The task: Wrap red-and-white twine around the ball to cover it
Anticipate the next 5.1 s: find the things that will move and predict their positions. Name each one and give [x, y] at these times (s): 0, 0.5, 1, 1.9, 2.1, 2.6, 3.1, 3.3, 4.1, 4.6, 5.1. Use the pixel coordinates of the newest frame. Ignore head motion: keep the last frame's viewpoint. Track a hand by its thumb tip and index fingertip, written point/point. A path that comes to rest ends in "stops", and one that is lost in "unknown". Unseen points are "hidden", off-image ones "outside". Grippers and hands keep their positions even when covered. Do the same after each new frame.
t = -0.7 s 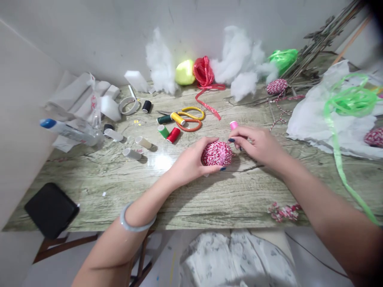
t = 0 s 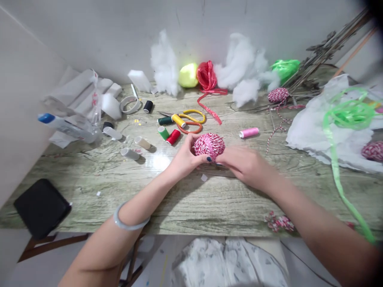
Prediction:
large red-and-white twine ball: [209, 147] [214, 143] [223, 169] [208, 139] [215, 146] [220, 165] [211, 150] [209, 143] [220, 167] [215, 156] [208, 143]
pink thread spool: [250, 132] [232, 122] [230, 118] [236, 135] [244, 134] [256, 133] [266, 143] [262, 150] [261, 146] [260, 143] [255, 126]
left hand: [217, 157]/[207, 141] [211, 151]/[210, 132] [219, 183]/[221, 158] [205, 141]/[202, 137] [205, 146]/[208, 140] [218, 172]/[217, 153] [212, 155]/[206, 141] [208, 146]/[201, 135] [218, 174]/[216, 155] [216, 166]/[216, 142] [205, 141]/[203, 128]
right hand: [222, 162]/[216, 166] [225, 161]/[214, 162] [227, 154]/[222, 157] [220, 164]/[215, 169] [223, 161]/[215, 165] [228, 147]/[227, 153] [225, 157]/[219, 162] [221, 165]/[214, 170] [229, 147]/[224, 152] [228, 150]/[224, 156] [221, 161]/[215, 167]

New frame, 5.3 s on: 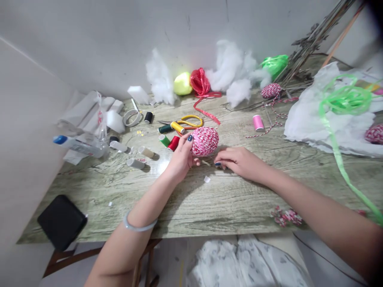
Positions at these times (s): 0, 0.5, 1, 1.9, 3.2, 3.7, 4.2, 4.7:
large red-and-white twine ball: [205, 142] [220, 164] [217, 162] [211, 150] [206, 144] [220, 168] [218, 167] [205, 145]
pink thread spool: [258, 123] [266, 123] [261, 130] [235, 132] hidden [195, 144] [207, 140] [217, 133]
left hand: [194, 137]/[198, 135] [215, 168]/[210, 156] [218, 168]/[211, 153] [201, 143]/[208, 145] [202, 143]/[200, 139] [212, 168]/[216, 155] [217, 173]/[215, 157] [204, 148]/[198, 137]
right hand: [220, 161]/[215, 166] [225, 150]/[220, 155] [227, 147]/[226, 152] [224, 160]/[218, 167] [223, 161]/[216, 168] [223, 159]/[218, 164] [226, 146]/[228, 153] [219, 162]/[219, 169]

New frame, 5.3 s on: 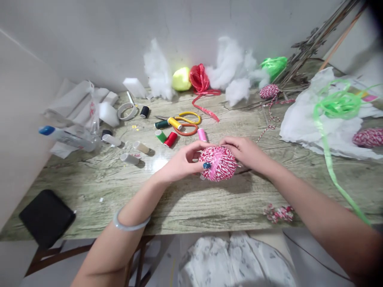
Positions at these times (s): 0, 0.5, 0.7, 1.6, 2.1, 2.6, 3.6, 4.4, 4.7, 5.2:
large red-and-white twine ball: [218, 163] [213, 159] [212, 159] [203, 147] [196, 142] [168, 127] [157, 124] [180, 133] [168, 129] [195, 142]
pink thread spool: [202, 136] [197, 137] hidden hidden hidden [212, 144] [234, 126] [237, 104] stops
left hand: [212, 168]/[216, 150] [214, 168]/[212, 148] [216, 173]/[217, 146] [208, 153]/[203, 132] [201, 147]/[194, 131] [170, 123]/[172, 123] [152, 118]/[160, 119] [185, 131]/[177, 122] [173, 126]/[166, 121] [200, 142]/[193, 131]
right hand: [223, 148]/[220, 153] [223, 144]/[223, 150] [222, 151]/[220, 156] [219, 160]/[214, 167] [218, 156]/[215, 160] [222, 149]/[219, 150] [272, 103]/[262, 109] [271, 122]/[266, 110] [285, 112]/[297, 83] [203, 165]/[205, 148]

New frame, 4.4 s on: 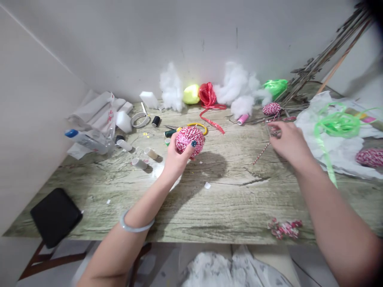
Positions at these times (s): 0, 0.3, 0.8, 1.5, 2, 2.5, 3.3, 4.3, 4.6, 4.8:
large red-and-white twine ball: [190, 142] [179, 138] [203, 151] [202, 150] [219, 167] [217, 168] [214, 161] [214, 161] [213, 158] [212, 156]
left hand: [195, 141]/[188, 132] [184, 135]/[177, 131] [208, 152]/[201, 141] [200, 146]/[203, 142] [222, 181]/[217, 156] [224, 183]/[219, 156] [222, 175]/[218, 151] [218, 166]/[216, 151] [215, 162]/[212, 148] [213, 158]/[210, 146]
right hand: [275, 136]/[270, 125] [287, 128]/[297, 104] [209, 174]/[211, 157] [218, 162]/[218, 170] [224, 155]/[228, 162] [231, 153]/[229, 158] [227, 165]/[222, 165] [226, 172]/[218, 173] [226, 170]/[219, 173] [221, 177]/[214, 181]

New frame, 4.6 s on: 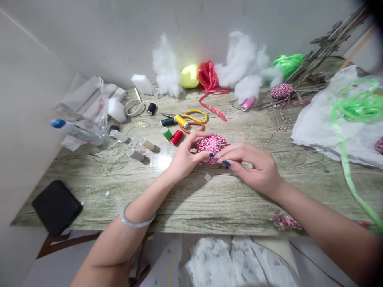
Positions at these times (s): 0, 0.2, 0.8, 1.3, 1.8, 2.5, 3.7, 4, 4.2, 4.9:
large red-and-white twine ball: [212, 148] [212, 147] [205, 137] [203, 138] [209, 142] [220, 167] [223, 167] [219, 166] [218, 162] [214, 154]
pink thread spool: [248, 104] [248, 104] [248, 104] [248, 104] [248, 104] [248, 104] [249, 104] [248, 111] [247, 119] [255, 116]
left hand: [215, 153]/[211, 138] [213, 148]/[210, 135] [193, 131]/[201, 127] [196, 131]/[198, 127] [200, 134]/[202, 129] [220, 171]/[221, 150] [221, 170]/[222, 152] [223, 174]/[220, 151] [223, 171]/[217, 147] [222, 165]/[214, 142]
right hand: [227, 162]/[220, 165] [222, 170]/[214, 174] [221, 165]/[216, 166] [238, 144]/[231, 137] [214, 166]/[209, 153] [233, 139]/[230, 147] [221, 155]/[226, 162] [228, 145]/[226, 151] [229, 147]/[226, 151] [226, 159]/[225, 165]

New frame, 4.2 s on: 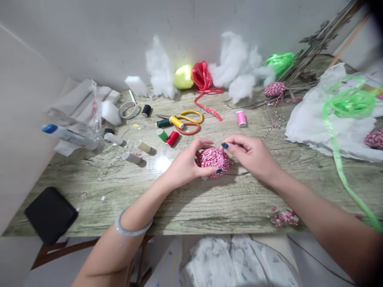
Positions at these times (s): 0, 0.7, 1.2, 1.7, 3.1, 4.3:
large red-and-white twine ball: [214, 162] [210, 154] [208, 150] [203, 142] [206, 143] [217, 171]
pink thread spool: [241, 118] [248, 115] [240, 111] [236, 108] [234, 128] [254, 131]
left hand: [219, 171]/[213, 147] [218, 165]/[209, 142] [213, 156]/[205, 138] [192, 138]/[202, 131] [198, 135]/[202, 138] [220, 180]/[220, 157]
right hand: [224, 147]/[221, 151] [221, 159]/[220, 164] [218, 168]/[215, 173] [216, 162]/[216, 169] [215, 165]/[214, 171] [223, 153]/[231, 160]

